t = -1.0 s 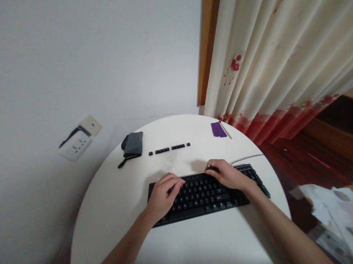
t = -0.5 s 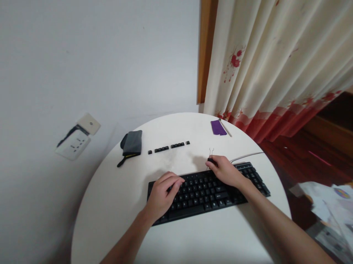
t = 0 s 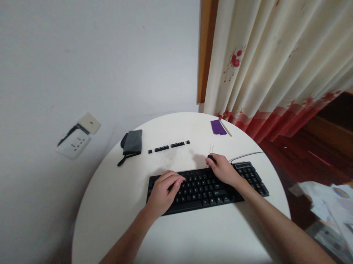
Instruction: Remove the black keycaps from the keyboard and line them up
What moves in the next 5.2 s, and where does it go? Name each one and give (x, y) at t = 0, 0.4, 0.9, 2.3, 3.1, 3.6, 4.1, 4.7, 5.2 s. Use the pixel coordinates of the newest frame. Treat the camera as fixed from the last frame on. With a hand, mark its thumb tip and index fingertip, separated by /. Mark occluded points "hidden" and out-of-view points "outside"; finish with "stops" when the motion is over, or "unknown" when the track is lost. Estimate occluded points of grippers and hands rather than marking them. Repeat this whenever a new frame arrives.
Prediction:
wire keycap puller: (211, 157) (211, 155) (207, 161) (198, 171) (198, 180) (197, 180) (197, 180) (202, 138) (196, 139)
black keycap: hidden hidden (199, 172) (189, 185) (186, 181) (186, 180) (186, 180) (195, 141) (191, 142)
left hand: (180, 180)/(185, 181) (182, 179)/(186, 175) (183, 182)/(185, 172) (188, 188)/(192, 183) (184, 184)/(187, 179) (184, 184)/(185, 180) (185, 183)/(185, 182) (180, 181)/(184, 181) (178, 180)/(183, 182)
right hand: (207, 159)/(209, 166) (208, 156)/(209, 163) (202, 162)/(202, 169) (191, 175)/(189, 182) (188, 184)/(187, 183) (189, 182)/(187, 183) (188, 185)/(185, 182) (196, 144)/(196, 141) (193, 143)/(192, 142)

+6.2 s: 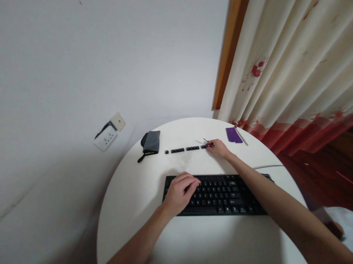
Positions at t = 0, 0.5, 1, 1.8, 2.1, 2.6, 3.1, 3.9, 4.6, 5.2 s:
wire keycap puller: (211, 144) (216, 139) (242, 151) (234, 169) (233, 167) (231, 162) (231, 161) (222, 170) (216, 177) (216, 176)
black keycap: hidden hidden hidden hidden hidden hidden hidden (212, 182) (204, 185) (206, 187)
left hand: (197, 183)/(201, 186) (196, 182)/(201, 186) (196, 181)/(200, 185) (196, 181)/(200, 185) (196, 181)/(200, 185) (197, 182)/(200, 186) (197, 179)/(201, 177) (203, 189)/(204, 180) (202, 188)/(203, 184) (203, 189)/(208, 185)
right hand: (208, 149)/(206, 147) (210, 140)/(209, 142) (238, 150)/(231, 153) (227, 170)/(227, 175) (226, 168)/(227, 174) (226, 163)/(229, 172) (225, 161)/(227, 170) (216, 172)/(214, 181) (209, 178)/(204, 183) (209, 178)/(206, 186)

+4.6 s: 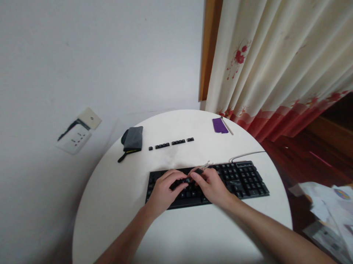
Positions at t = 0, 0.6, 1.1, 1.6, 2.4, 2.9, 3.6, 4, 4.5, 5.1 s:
wire keycap puller: (199, 171) (199, 170) (198, 170) (198, 169) (198, 177) (198, 179) (206, 133) (202, 134) (201, 134) (206, 128)
black keycap: (187, 180) (189, 182) (189, 184) (189, 186) (186, 178) (187, 179) (199, 137) (196, 138) stops
left hand: (186, 183)/(187, 179) (186, 184)/(192, 180) (186, 185)/(191, 183) (188, 186)/(192, 185) (183, 179)/(185, 175) (186, 182)/(186, 179) (176, 177)/(182, 175) stops
right hand: (191, 173)/(187, 179) (192, 173)/(190, 180) (191, 173)/(191, 183) (191, 172)/(192, 183) (189, 181)/(187, 178) (189, 183)/(186, 182) (201, 139)/(200, 136) (198, 140)/(197, 138) (197, 141)/(196, 138) (202, 128)/(200, 131)

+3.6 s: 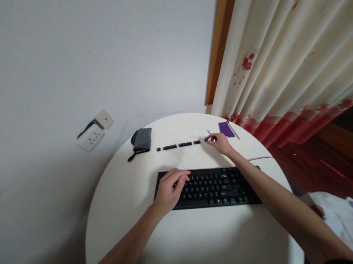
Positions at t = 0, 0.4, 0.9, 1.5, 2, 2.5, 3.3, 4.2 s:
wire keycap puller: (213, 136) (208, 137) (208, 137) (213, 132) (232, 148) (230, 157) (227, 161) (228, 154)
right hand: (208, 141)/(207, 139) (205, 143)/(203, 141) (204, 143)/(202, 141) (209, 131)/(207, 134) (229, 146)/(223, 145) (224, 159)/(222, 163) (223, 164)/(221, 168) (224, 152)/(223, 161)

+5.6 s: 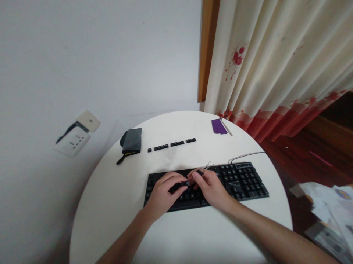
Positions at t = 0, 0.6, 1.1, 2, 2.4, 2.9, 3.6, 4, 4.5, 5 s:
wire keycap puller: (199, 172) (199, 173) (198, 173) (197, 180) (197, 182) (211, 133) (203, 136) (202, 136) (206, 131) (250, 140)
black keycap: (186, 183) (188, 184) (189, 188) (186, 182) (186, 183) (203, 134) (198, 139) stops
left hand: (185, 186)/(187, 182) (185, 186)/(190, 183) (186, 188)/(190, 187) (185, 185)/(186, 180) (186, 186)/(185, 178) (173, 178)/(178, 172) (174, 177)/(180, 175) stops
right hand: (193, 173)/(186, 178) (191, 175)/(186, 181) (191, 174)/(189, 185) (189, 186)/(187, 185) (188, 187)/(185, 186) (204, 136)/(204, 134) (200, 141)/(199, 140) (200, 141)/(198, 140) (201, 134)/(202, 133) (253, 132)/(243, 132)

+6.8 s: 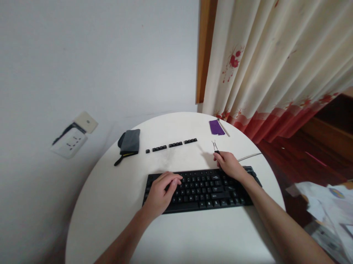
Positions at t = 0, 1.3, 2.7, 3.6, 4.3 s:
wire keycap puller: (217, 153) (196, 178) (197, 178) (193, 182) (197, 177)
left hand: (176, 180)/(181, 180) (183, 188)/(183, 184) (185, 190)/(183, 184) (179, 183)/(184, 180) (183, 187)/(186, 181)
right hand: (214, 154)/(215, 162) (188, 180)/(182, 180) (187, 182)/(182, 183) (187, 184)/(180, 182) (189, 179)/(184, 182)

